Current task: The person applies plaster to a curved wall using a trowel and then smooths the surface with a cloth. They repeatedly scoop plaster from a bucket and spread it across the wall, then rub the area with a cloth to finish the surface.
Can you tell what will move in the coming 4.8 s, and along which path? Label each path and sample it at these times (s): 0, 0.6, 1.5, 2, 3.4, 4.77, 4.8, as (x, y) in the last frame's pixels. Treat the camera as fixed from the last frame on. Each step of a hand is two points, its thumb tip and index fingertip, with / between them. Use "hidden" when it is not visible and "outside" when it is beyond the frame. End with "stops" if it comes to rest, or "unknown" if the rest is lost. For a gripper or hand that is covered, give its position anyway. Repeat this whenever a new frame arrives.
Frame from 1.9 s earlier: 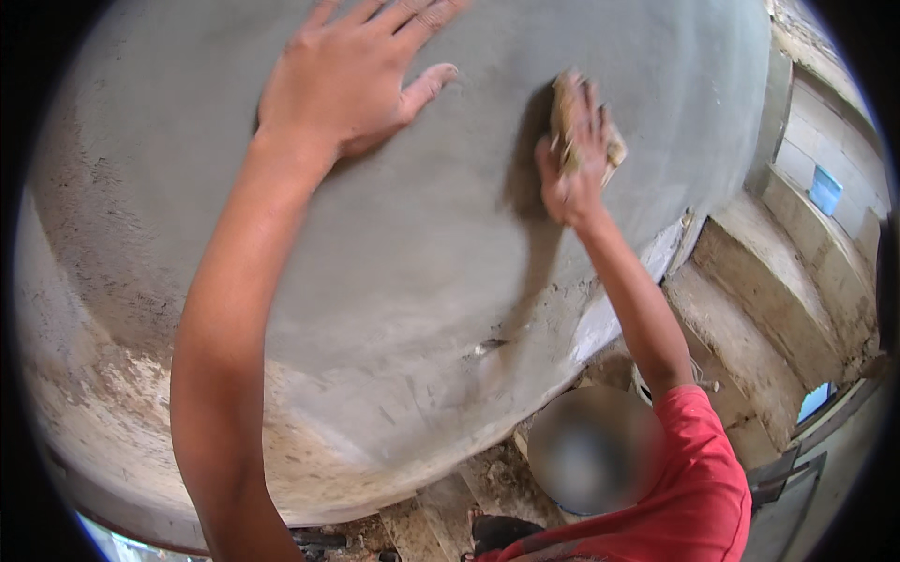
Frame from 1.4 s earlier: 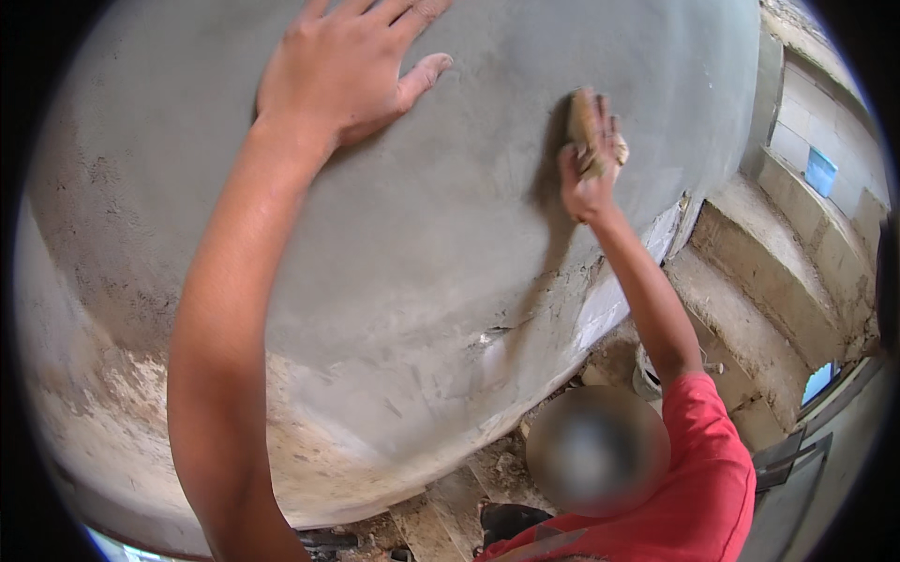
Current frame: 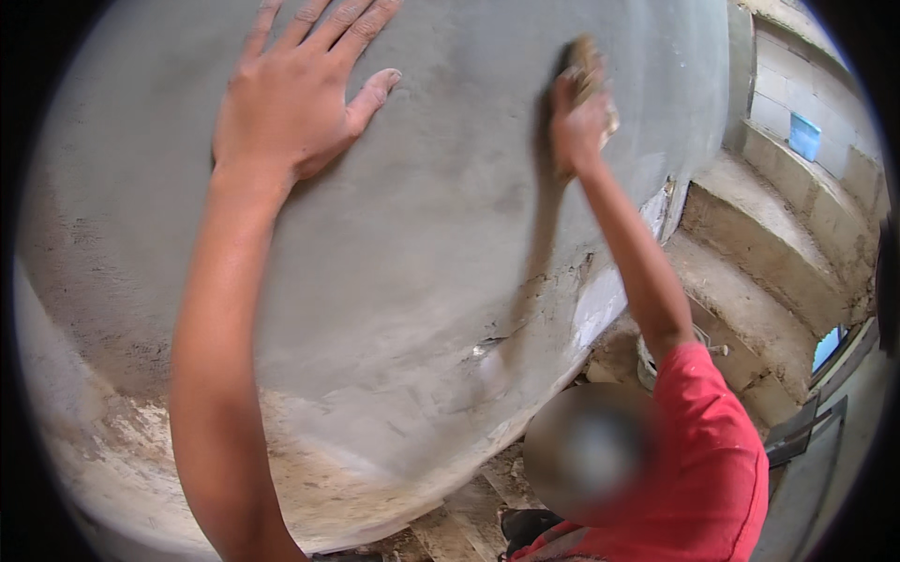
folded tan paper smoothing cloth: (586, 91) (593, 155) (587, 112) (559, 103) (549, 162) (558, 57) (547, 63)
right hand: (566, 87)/(597, 67) (561, 140)/(585, 106) (550, 109)/(584, 78) (522, 107)/(552, 64) (510, 136)/(536, 83) (517, 70)/(536, 31) (512, 77)/(529, 35)

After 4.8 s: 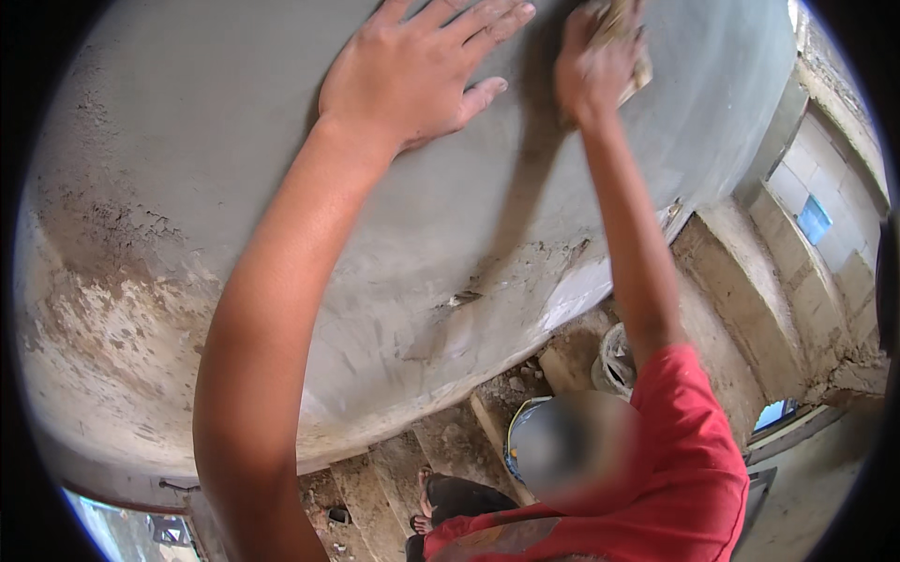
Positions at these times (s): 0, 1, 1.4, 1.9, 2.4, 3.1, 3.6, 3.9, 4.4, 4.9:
folded tan paper smoothing cloth: (619, 42) (608, 92) (606, 108) (469, 323) (509, 451) (525, 449) (543, 403) (580, 307) (578, 140) (592, 101)
left hand: (506, 81)/(529, 2) (483, 67)/(523, 3) (462, 48)/outside (448, 40)/outside (444, 33)/outside unknown
right hand: (582, 41)/(611, 12) (569, 72)/(613, 35) (564, 76)/(612, 41) (462, 338)/(462, 308) (545, 437)/(518, 430) (576, 427)/(540, 415) (581, 387)/(557, 374) (581, 297)/(571, 283) (545, 109)/(589, 86) (541, 87)/(585, 59)

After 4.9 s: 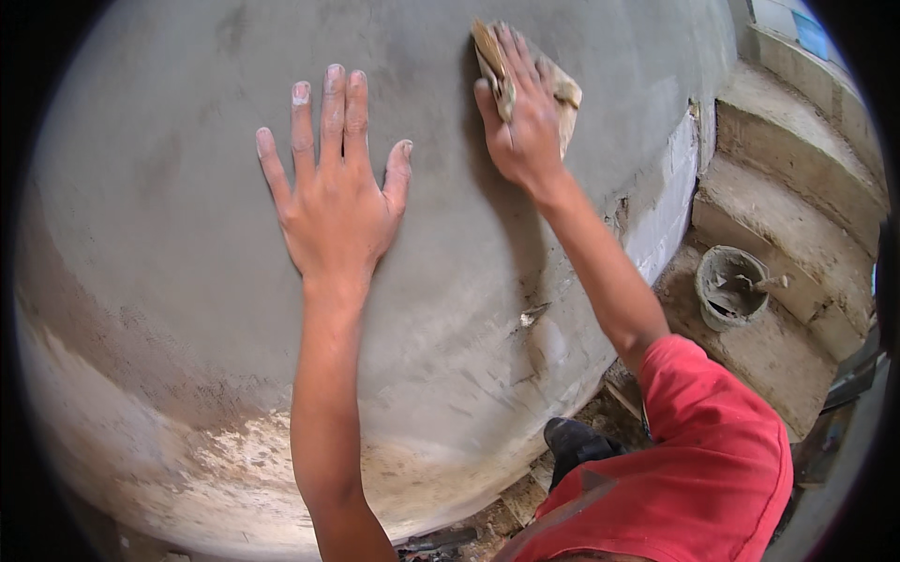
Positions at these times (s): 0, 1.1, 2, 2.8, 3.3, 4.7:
folded tan paper smoothing cloth: (526, 90) (479, 136) outside outside outside (495, 16)
left hand: (396, 144)/(361, 75) (359, 143)/(334, 76) (356, 140)/(322, 77) (369, 133)/(327, 71) stops
right hand: (475, 111)/(491, 58) (428, 152)/(404, 85) outside outside outside (456, 34)/outside

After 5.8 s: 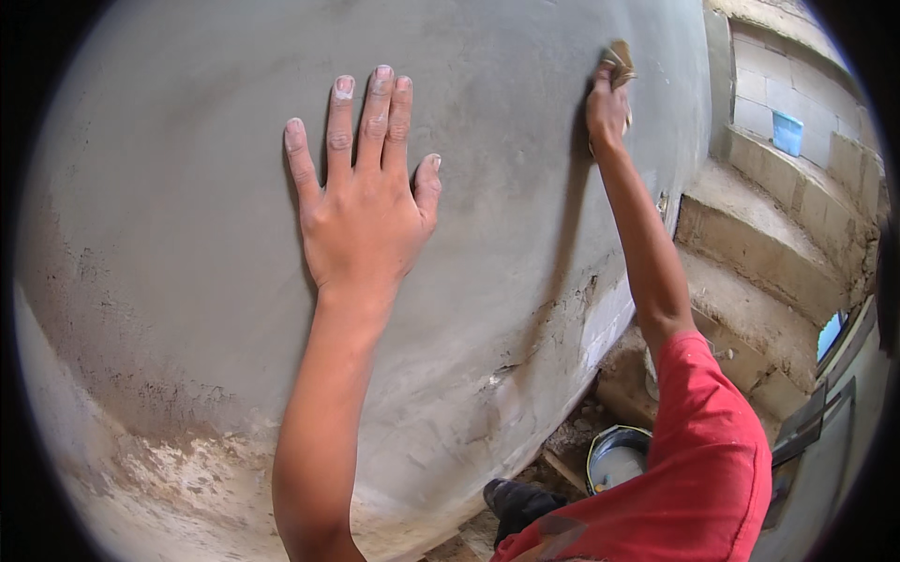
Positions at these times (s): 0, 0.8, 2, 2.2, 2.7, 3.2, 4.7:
folded tan paper smoothing cloth: (616, 81) (579, 80) (575, 45) (476, 95) (523, 49) (608, 60) (577, 116)
left hand: (424, 160)/(407, 82) (416, 164)/(407, 87) (400, 167)/(387, 89) (397, 167)/(381, 88) (402, 167)/(386, 88) (404, 165)/(392, 88) (410, 163)/(397, 88)
right hand: (600, 72)/(598, 67) (553, 80)/(559, 55) (517, 46)/(537, 17) (463, 95)/(454, 44) (486, 69)/(499, 26) (563, 47)/(573, 34) (551, 124)/(563, 86)

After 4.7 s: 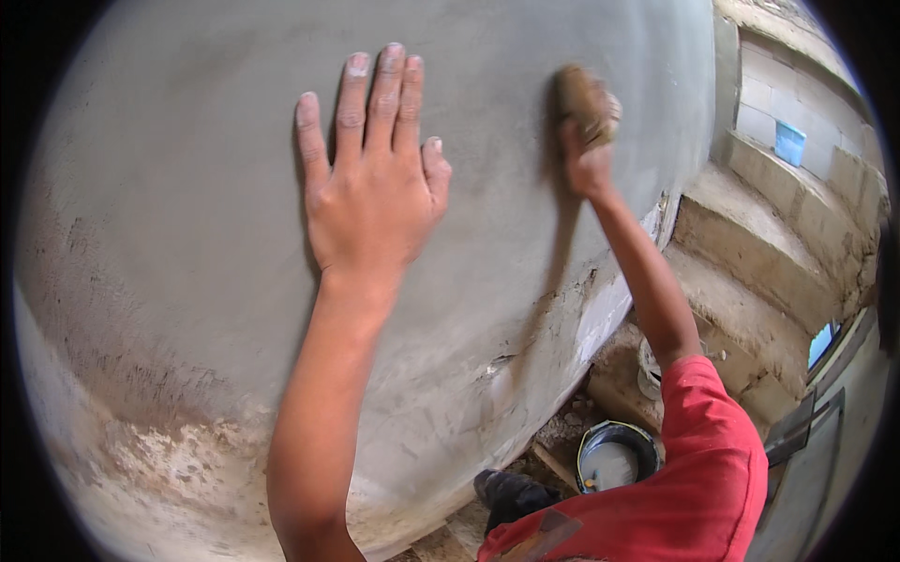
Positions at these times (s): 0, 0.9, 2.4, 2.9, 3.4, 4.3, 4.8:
folded tan paper smoothing cloth: (588, 108) (610, 153) (626, 253) (516, 448) (478, 450) (312, 293) (264, 269)
left hand: (422, 142)/(415, 65) (419, 143)/(417, 66) (410, 142)/(403, 68) (416, 386)/(400, 343) (431, 475)/(429, 457) (369, 342)/(335, 283) (353, 312)/(288, 249)
right hand: (561, 115)/(576, 78) (573, 170)/(583, 144) (639, 244)/(618, 240) (546, 419)/(510, 426) (517, 403)/(474, 415) (492, 470)/(475, 471) (423, 270)/(428, 214)

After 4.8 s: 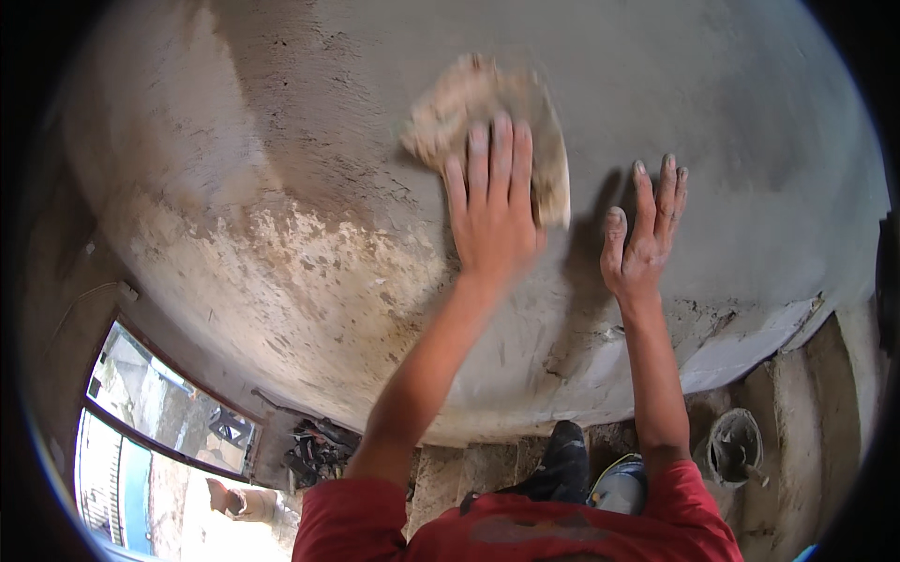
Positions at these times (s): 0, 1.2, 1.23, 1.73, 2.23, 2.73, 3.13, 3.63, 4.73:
folded tan paper smoothing cloth: (489, 140) (473, 201) (475, 187) (473, 108) (459, 201) (464, 178) (474, 162) (477, 116) (511, 122)
left hand: (541, 212)/(520, 135) (524, 225)/(493, 161) (524, 224)/(495, 161) (531, 190)/(502, 117) (510, 220)/(480, 157) (510, 216)/(488, 152) (515, 214)/(499, 150) (526, 199)/(509, 133) (533, 203)/(544, 139)

